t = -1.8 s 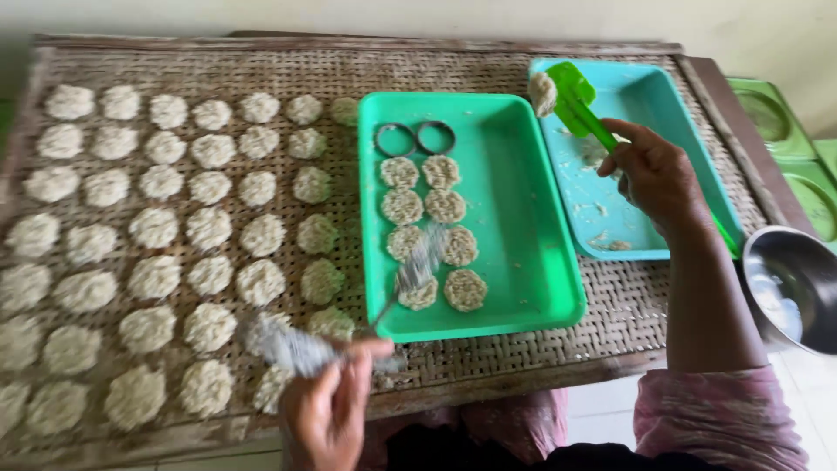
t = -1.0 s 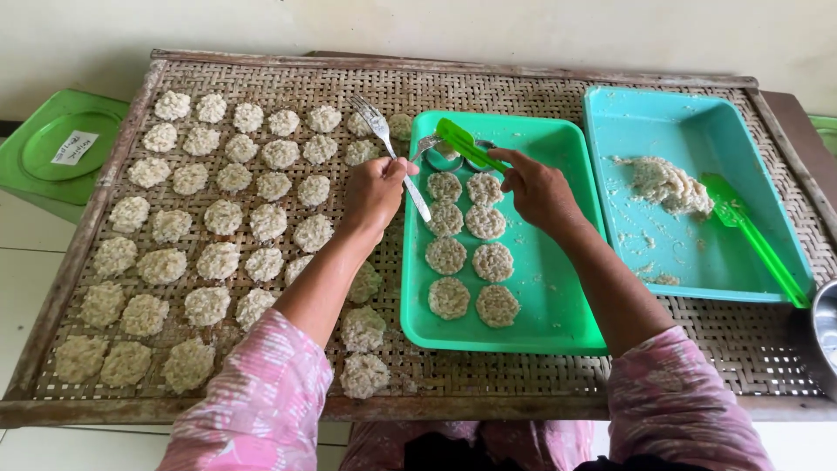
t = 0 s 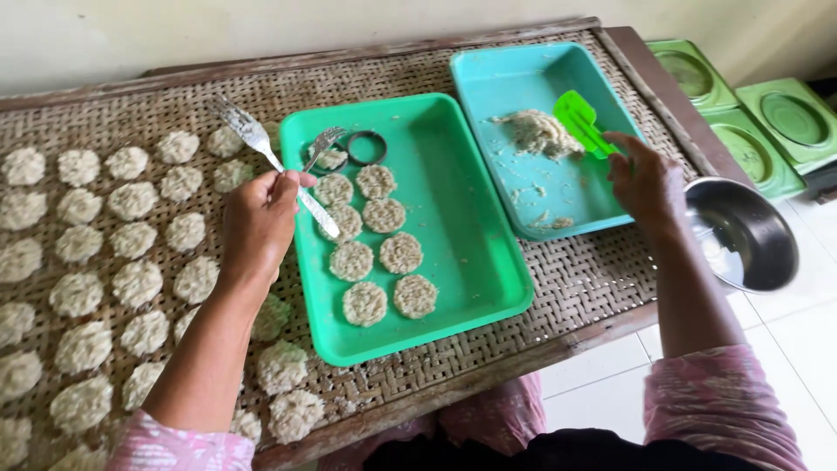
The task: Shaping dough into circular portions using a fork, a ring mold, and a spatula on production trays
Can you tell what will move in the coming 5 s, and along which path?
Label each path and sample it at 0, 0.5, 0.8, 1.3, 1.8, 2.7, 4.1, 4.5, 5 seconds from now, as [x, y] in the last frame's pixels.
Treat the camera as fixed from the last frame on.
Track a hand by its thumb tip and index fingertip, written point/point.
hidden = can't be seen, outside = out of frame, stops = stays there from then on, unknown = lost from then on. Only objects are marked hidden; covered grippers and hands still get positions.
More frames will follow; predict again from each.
green plastic spatula with loop handle: [602, 147] [587, 159] [575, 164] [583, 139] [418, 142] [410, 143] [562, 148] [565, 136] [397, 147]
metal fork: [279, 167] [290, 165] [295, 170] [283, 169] [292, 166] [311, 166] [310, 158] [297, 156] [308, 161]
metal fork: [305, 170] [319, 167] [323, 171] [308, 172] [313, 158] [327, 168] [332, 161] [320, 158] [324, 161]
portion of rice dough: hidden hidden hidden [533, 99] [368, 125] [363, 147] stops
left hand: [292, 179]/[313, 191] [298, 174]/[320, 177] [304, 179]/[327, 181] [290, 177]/[314, 180] [299, 175]/[322, 179] [317, 175]/[336, 181] [316, 168]/[336, 172] stops
right hand: [616, 159]/[610, 134] [601, 172]/[588, 151] [587, 176]/[575, 159] [604, 151]/[592, 132] [451, 156]/[426, 138] [440, 153]/[414, 136] [576, 158]/[562, 144] [590, 149]/[573, 132] [420, 157]/[401, 144]

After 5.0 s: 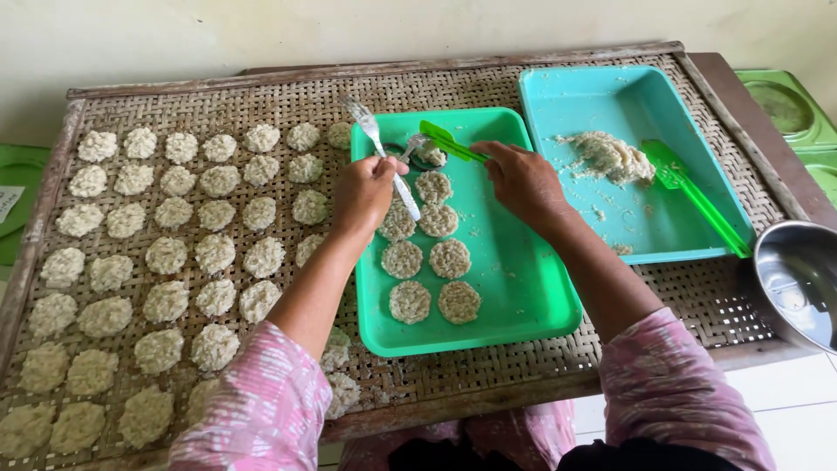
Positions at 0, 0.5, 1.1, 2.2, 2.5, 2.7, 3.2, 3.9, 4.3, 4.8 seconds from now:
green plastic spatula with loop handle: [468, 153] [505, 139] [628, 203] [647, 207] stops
metal fork: [385, 158] [386, 158] [387, 133] [490, 34] [532, 89] [515, 83] [490, 120] [499, 126] [483, 138] [478, 132]
metal fork: [399, 160] [401, 162] [409, 131] [404, 150] [388, 156] [397, 160] [402, 162] [402, 169] [392, 171] [394, 171]
left hand: [387, 164]/[403, 171] [393, 170]/[408, 178] [400, 140]/[420, 149] [402, 176]/[408, 164] [378, 174]/[381, 156] [388, 175]/[389, 165] [396, 174]/[398, 166] [393, 182]/[401, 170] [380, 183]/[388, 174] [386, 184]/[394, 173]
right hand: [489, 164]/[471, 151] [531, 157]/[507, 135] [618, 202]/[618, 176] [559, 50]/[543, 46] [541, 69]/[546, 72] [517, 89]/[513, 81] [505, 105]/[497, 100] [517, 105]/[504, 102] [505, 115]/[493, 110] [489, 121]/[481, 116]

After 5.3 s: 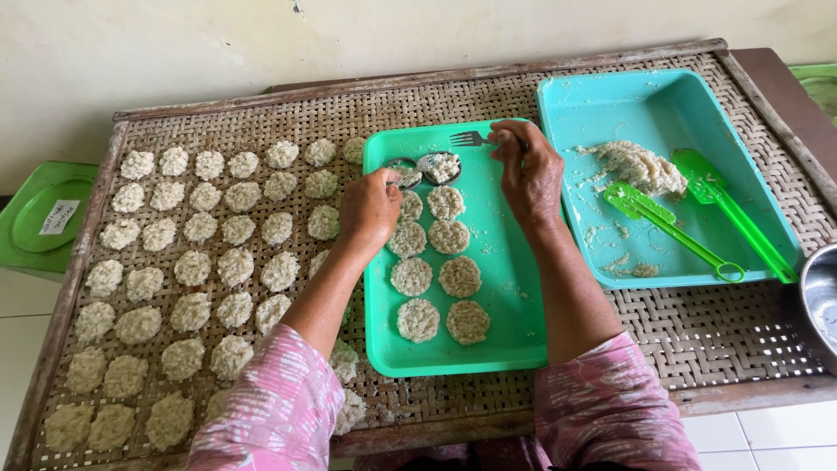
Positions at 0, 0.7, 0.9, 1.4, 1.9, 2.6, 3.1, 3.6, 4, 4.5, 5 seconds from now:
metal fork: [494, 141] [484, 162] [483, 154] [479, 151] [468, 159] [466, 155] [476, 156] [485, 151] [484, 157] [472, 164] [491, 152]
metal fork: [399, 181] [407, 188] [403, 189] [396, 190] [390, 186] [390, 186] [400, 182] [400, 188] [386, 192] [381, 186] [406, 183]
left hand: [392, 191]/[399, 182] [396, 202]/[404, 192] [391, 203]/[401, 193] [384, 200]/[392, 190] [381, 197]/[390, 187] [386, 196]/[393, 186] [393, 193]/[401, 182] [386, 200]/[395, 190] [377, 202]/[388, 193] [372, 196]/[382, 187] [399, 194]/[408, 184]
right hand: [505, 132]/[495, 129] [500, 138]/[488, 139] [503, 134]/[492, 134] [484, 142]/[474, 145] [478, 146]/[467, 148] [484, 141]/[472, 142] [484, 143]/[475, 146] [498, 135]/[487, 138] [498, 139]/[488, 142] [486, 143]/[474, 147] [503, 135]/[493, 138]

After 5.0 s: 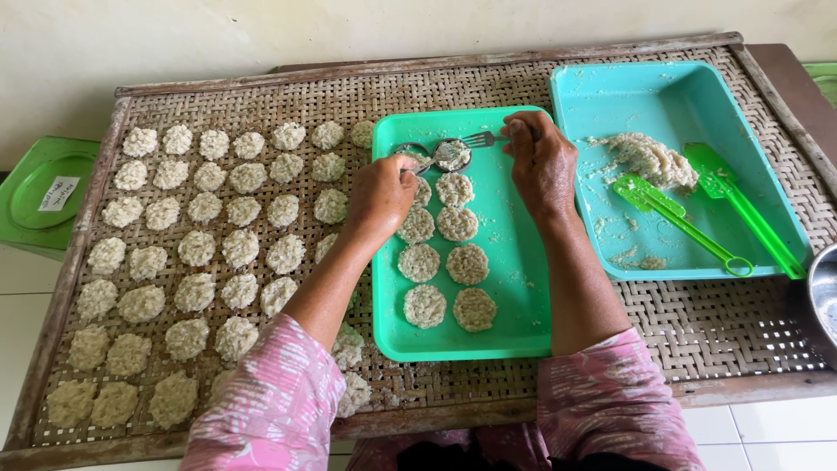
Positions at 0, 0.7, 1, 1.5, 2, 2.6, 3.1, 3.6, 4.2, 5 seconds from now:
metal fork: [506, 137] [498, 141] [486, 142] [451, 153] [442, 146] [462, 145] [451, 155] [443, 149] [442, 147] [437, 158]
metal fork: [417, 167] [410, 172] [399, 169] [354, 171] [359, 181] [369, 177] [368, 177] [356, 180] [354, 178] [360, 183]
left hand: [409, 178]/[419, 168] [400, 182]/[409, 174] [391, 179]/[400, 171] [341, 181]/[349, 166] [345, 194]/[355, 182] [357, 188]/[368, 178] [357, 189]/[366, 179] [346, 190]/[355, 180] [345, 188]/[354, 178] [351, 195]/[360, 185]
right hand: [520, 120]/[508, 123] [523, 119]/[509, 124] [509, 125]/[496, 128] [481, 133]/[466, 135] [458, 136]/[445, 137] [466, 136]/[454, 138] [460, 139]/[450, 142] [470, 131]/[454, 134] [452, 139]/[442, 141] [454, 140]/[442, 149]

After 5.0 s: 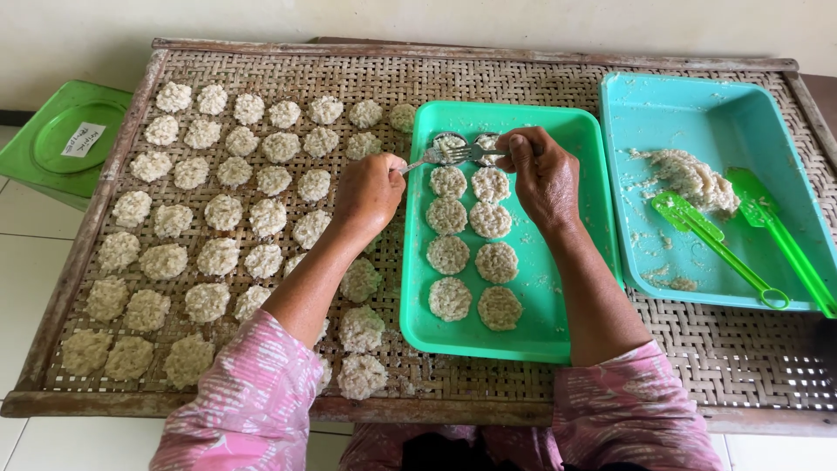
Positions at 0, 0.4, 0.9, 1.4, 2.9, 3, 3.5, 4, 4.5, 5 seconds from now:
metal fork: [496, 152] [497, 151] [495, 141] [505, 140] [486, 139] [493, 140] [509, 143] [497, 147] [479, 142] [487, 139]
metal fork: [405, 167] [405, 164] [402, 163] [407, 162] [395, 157] [398, 158] [399, 165] [403, 162] [392, 153] [402, 158]
left hand: [396, 178]/[405, 169] [392, 174]/[400, 162] [394, 170]/[400, 163] [401, 169]/[408, 161] [386, 165]/[393, 156] [390, 166]/[398, 155] [391, 172]/[397, 165] [392, 170]/[400, 162] [382, 161]/[388, 151] [398, 165]/[403, 158]
right hand: [517, 136]/[502, 143] [515, 139]/[502, 141] [512, 132]/[497, 134] [517, 130]/[504, 133] [500, 132]/[487, 131] [506, 131]/[493, 130] [515, 133]/[502, 138] [517, 133]/[501, 139] [490, 137]/[479, 137] [496, 136]/[486, 135]

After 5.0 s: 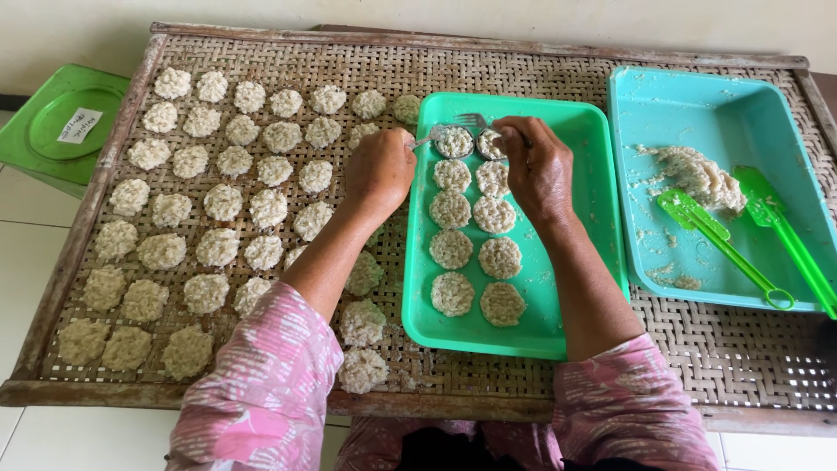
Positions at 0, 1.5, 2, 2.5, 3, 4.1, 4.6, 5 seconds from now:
metal fork: [500, 130] [525, 135] [505, 106] [362, 286] [240, 319] [428, 356] [427, 359] [427, 364]
metal fork: [409, 147] [414, 156] [430, 163] [394, 267] [244, 269] [408, 397] [409, 404] [398, 415]
metal ring mold: [452, 141] [452, 141] [452, 141] [452, 141] [452, 141] [458, 126] [460, 123] [454, 120]
left hand: [405, 154]/[410, 147] [404, 164]/[411, 157] [409, 181]/[423, 169] [361, 283]/[394, 292] [257, 340]/[280, 334] [414, 394]/[415, 380] [412, 394]/[414, 379] [421, 388]/[422, 375]
right hand: [509, 127]/[499, 126] [549, 118]/[531, 126] [516, 123]/[505, 113] [351, 356]/[328, 347] [409, 222]/[401, 203] [455, 141]/[463, 107] [457, 120]/[465, 122] [464, 141]/[469, 135]

